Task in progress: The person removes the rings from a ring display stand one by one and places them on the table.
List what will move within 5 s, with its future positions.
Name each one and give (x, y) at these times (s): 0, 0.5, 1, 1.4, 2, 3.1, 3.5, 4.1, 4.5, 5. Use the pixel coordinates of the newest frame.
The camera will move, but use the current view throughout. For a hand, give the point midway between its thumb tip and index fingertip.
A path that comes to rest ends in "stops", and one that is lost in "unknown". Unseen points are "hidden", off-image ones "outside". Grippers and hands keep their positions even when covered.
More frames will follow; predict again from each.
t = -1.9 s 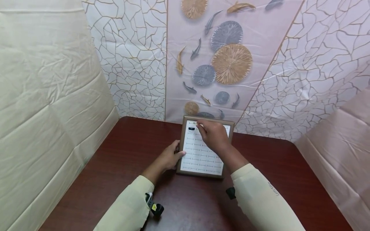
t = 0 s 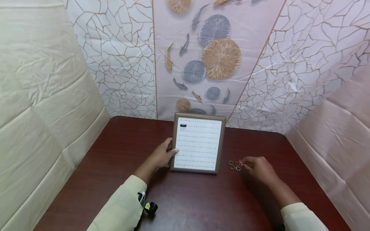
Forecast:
gold ring: (241, 162) (240, 172) stops
black ring: (183, 126) (183, 126) (183, 126) (183, 126) (183, 126) (183, 126) (184, 126) (184, 127) (184, 128) (190, 130)
right hand: (245, 164) (243, 175) (242, 177) (240, 173) (219, 152) (186, 128) (185, 128) (186, 129) (186, 130) (192, 134)

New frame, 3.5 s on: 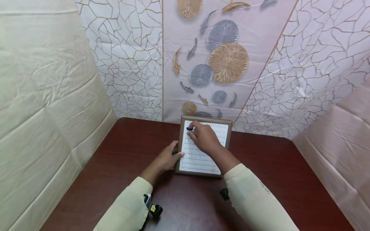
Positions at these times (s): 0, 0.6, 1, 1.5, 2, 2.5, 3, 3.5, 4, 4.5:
black ring: (190, 128) (190, 130) (190, 131) (196, 133) (217, 142) (234, 154) (237, 163) (239, 175) stops
right hand: (191, 131) (192, 131) (193, 133) (198, 137) (219, 146) (235, 158) (239, 168) (242, 178) stops

